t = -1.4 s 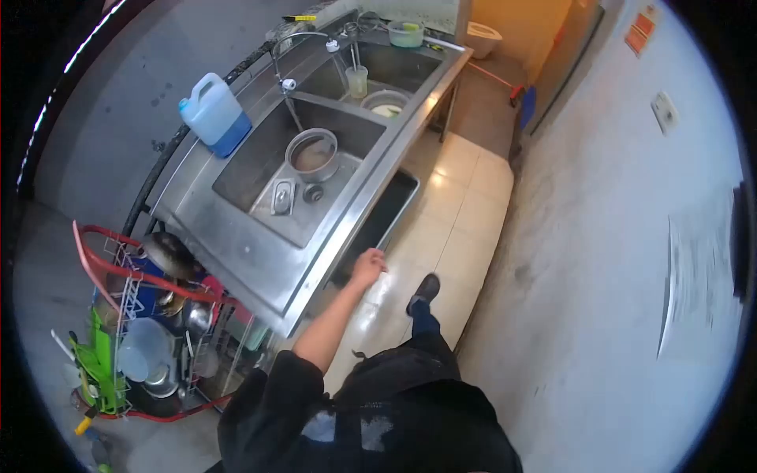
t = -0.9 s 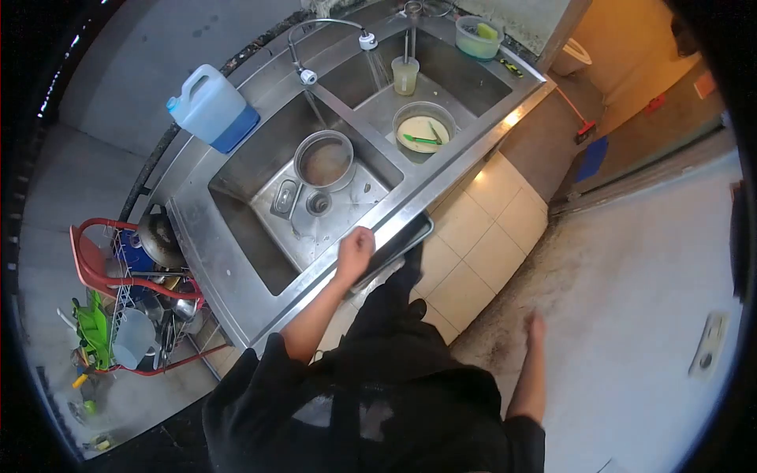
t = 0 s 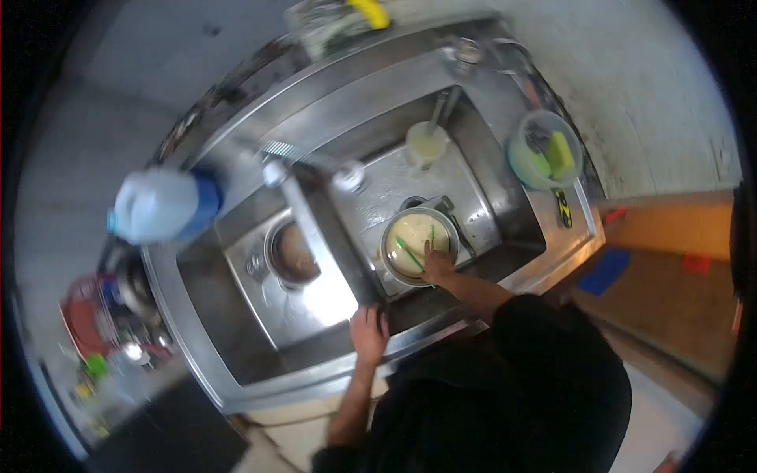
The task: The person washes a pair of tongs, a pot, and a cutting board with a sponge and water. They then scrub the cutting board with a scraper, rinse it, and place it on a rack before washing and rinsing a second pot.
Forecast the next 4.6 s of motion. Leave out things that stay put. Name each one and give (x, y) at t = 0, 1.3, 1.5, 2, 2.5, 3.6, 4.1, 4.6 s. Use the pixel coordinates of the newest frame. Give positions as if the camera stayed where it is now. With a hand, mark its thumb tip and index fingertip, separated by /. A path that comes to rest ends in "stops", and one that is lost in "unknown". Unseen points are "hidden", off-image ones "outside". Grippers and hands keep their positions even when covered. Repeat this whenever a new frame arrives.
green-tipped tongs: (420, 253) (441, 267) (384, 232) (370, 190) (394, 200) (383, 246) (376, 260) (395, 266)
green sponges with scouring pad: (552, 157) (552, 157) (546, 156) (537, 165) (450, 190) (394, 208) (443, 225) (398, 233)
left hand: (383, 316)/(378, 305) (451, 277)/(447, 280) (399, 223)/(400, 234) (366, 171)/(382, 182) (385, 189)/(407, 196) (372, 244)/(390, 237) (386, 260)/(391, 271) (397, 292)/(388, 287)
right hand: (430, 266)/(433, 234) (507, 204)/(503, 189) (546, 166)/(559, 151) (547, 168)/(553, 163) (472, 200)/(466, 172) (384, 228)/(393, 199) (439, 222)/(451, 198) (407, 248)/(394, 233)

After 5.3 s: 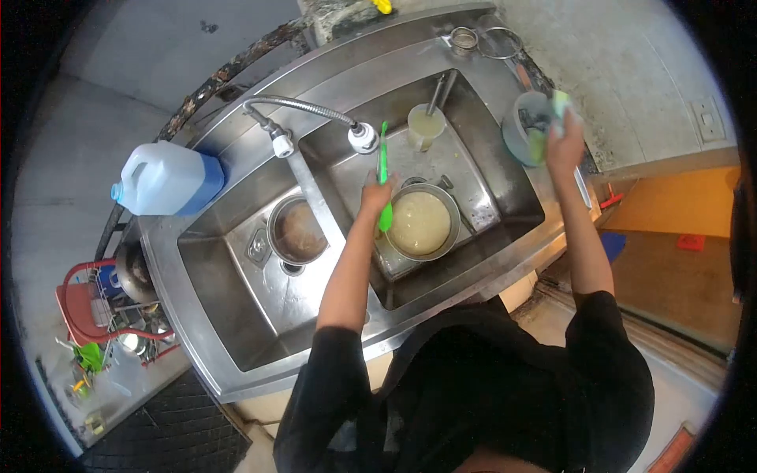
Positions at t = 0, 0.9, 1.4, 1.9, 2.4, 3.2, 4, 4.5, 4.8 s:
green-tipped tongs: (384, 177) (387, 171) (380, 167) (374, 170) (396, 188) (402, 183) (385, 203) (354, 179) (388, 172)
left hand: (397, 176)/(383, 181) (389, 177)/(376, 174) (389, 177)/(377, 171) (389, 178)/(383, 180) (363, 150)/(372, 154) (377, 145)/(372, 149) (350, 140)/(351, 133) (366, 131)/(363, 135) (329, 160)/(353, 154)
right hand: (553, 124)/(564, 107) (364, 142)/(370, 147) (359, 163)/(366, 164) (349, 161)/(356, 163) (367, 135)/(363, 149) (386, 128)/(359, 148) (359, 137)/(345, 153) (363, 140)/(353, 147) (363, 158)/(369, 154)

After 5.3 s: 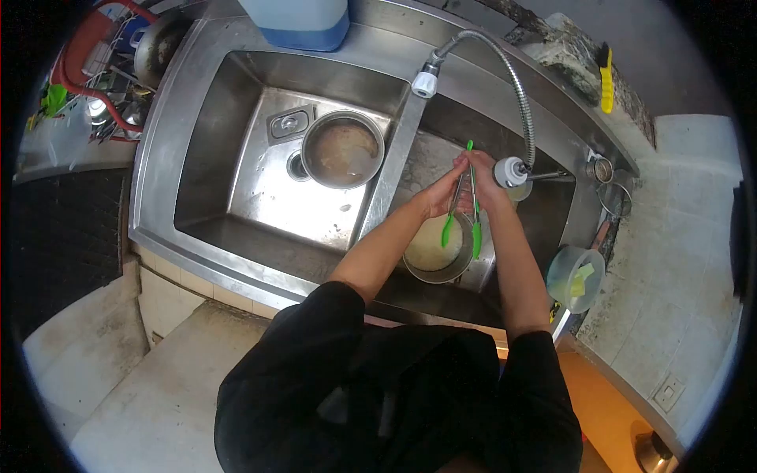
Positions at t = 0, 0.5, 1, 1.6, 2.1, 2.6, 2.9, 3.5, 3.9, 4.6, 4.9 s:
green-tipped tongs: (466, 199) (472, 179) (456, 234) (290, 160) (256, 221) (297, 235) (332, 230) (163, 102) (84, 67) (105, 79) (105, 79)
left hand: (461, 158)/(479, 186) (481, 187)/(474, 177) (396, 257)/(392, 241) (169, 235)/(155, 258) (164, 242)/(157, 259) (169, 242)/(160, 260) (168, 240)/(158, 260) (165, 241)/(155, 258) (164, 240)/(155, 256) (164, 238)/(158, 256) (172, 235)/(154, 251)
right hand: (469, 151)/(465, 156) (464, 169)/(477, 162) (471, 226)/(470, 225) (275, 176)/(286, 156) (236, 233)/(242, 222) (287, 249)/(292, 239) (325, 240)/(327, 231) (142, 100)/(157, 93) (67, 71)/(81, 53) (216, 210)/(218, 201) (411, 293)/(417, 287)

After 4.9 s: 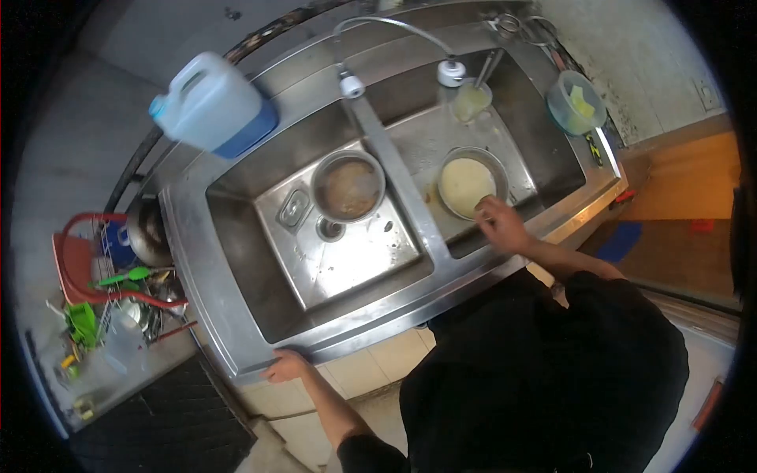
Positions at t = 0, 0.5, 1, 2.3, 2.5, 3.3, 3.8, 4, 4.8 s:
round steel pot: (472, 183) (464, 191) (462, 165) (435, 110) (437, 111) (457, 134) (462, 129) (465, 119) (464, 125)
green sponges with scouring pad: (581, 104) (573, 103) (568, 118) (578, 118) (578, 119) (594, 106) (574, 113) stops
left hand: (270, 351)/(264, 376) (451, 210)/(432, 215) (439, 155)/(433, 158) (445, 130)/(419, 95) (449, 131)/(421, 95) (438, 118)/(419, 112) (425, 125)/(427, 124) (434, 112)/(439, 114) (440, 130)/(440, 127)
right hand: (480, 219)/(480, 210) (581, 108)/(581, 84) (579, 109)/(571, 93) (586, 113)/(587, 97) (586, 114)/(586, 99) (603, 100)/(609, 87) (583, 109)/(585, 95) stops

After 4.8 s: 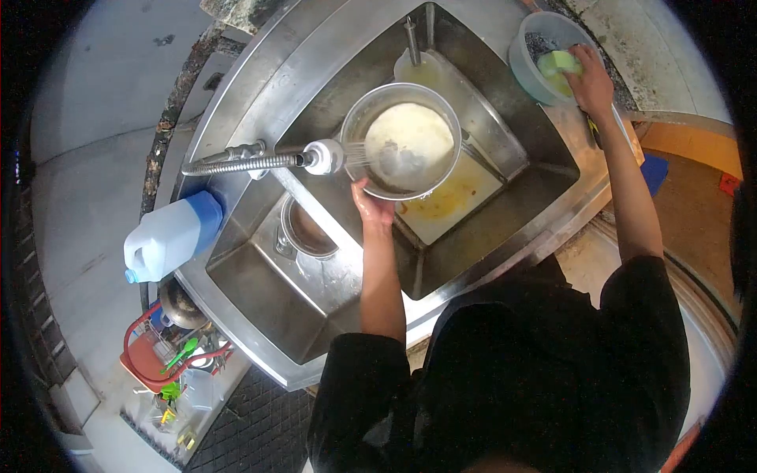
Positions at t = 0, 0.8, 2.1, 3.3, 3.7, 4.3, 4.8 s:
round steel pot: (401, 141) (357, 121) (396, 166) (371, 131) (359, 172) (395, 197) (401, 209)
green sponges with scouring pad: (558, 67) (560, 67) (558, 66) (561, 63) (588, 55) (501, 204) (490, 206)
left hand: (363, 179)/(370, 159) (378, 139)/(320, 128) (361, 198)/(360, 189) (346, 158)/(321, 146) (344, 198)/(302, 193) (422, 203)/(364, 188) (410, 238)/(348, 221)
right hand: (568, 69)/(572, 48) (568, 71)/(571, 49) (568, 67)/(572, 47) (570, 63)/(574, 43) (611, 56)/(618, 42) (519, 192)/(515, 177) (494, 201)/(494, 182)

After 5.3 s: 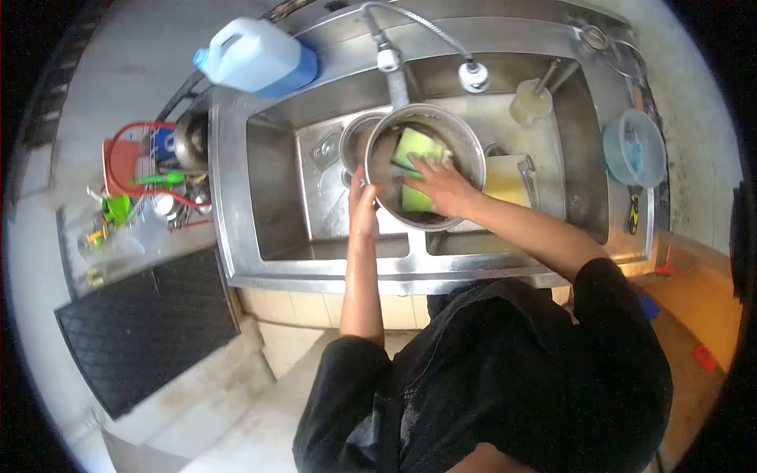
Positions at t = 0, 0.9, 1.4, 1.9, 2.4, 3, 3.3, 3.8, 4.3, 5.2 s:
round steel pot: (425, 166) (423, 163) (438, 174) (435, 172) (427, 166) (448, 167) (447, 157) (488, 140) (477, 116) (477, 116)
green sponges with scouring pad: (420, 166) (418, 141) (423, 201) (433, 200) (424, 198) (437, 133) (461, 190) (540, 190) (585, 226) (548, 161)
left hand: (378, 188)/(365, 166) (368, 171)/(363, 169) (383, 169)/(380, 168) (384, 171)/(382, 164) (371, 165)/(364, 160) (396, 161)/(389, 158) (390, 146)/(388, 137) (450, 118)/(445, 109) (474, 157)/(457, 161) (542, 187)/(537, 183)
right hand: (435, 201)/(406, 176) (421, 147)/(425, 140) (424, 207)/(419, 192) (446, 195)/(439, 176) (436, 208)/(432, 198) (412, 139)/(432, 126) (474, 198)/(472, 193) (534, 197)/(535, 186) (587, 224)/(585, 222) (552, 179)/(549, 159)

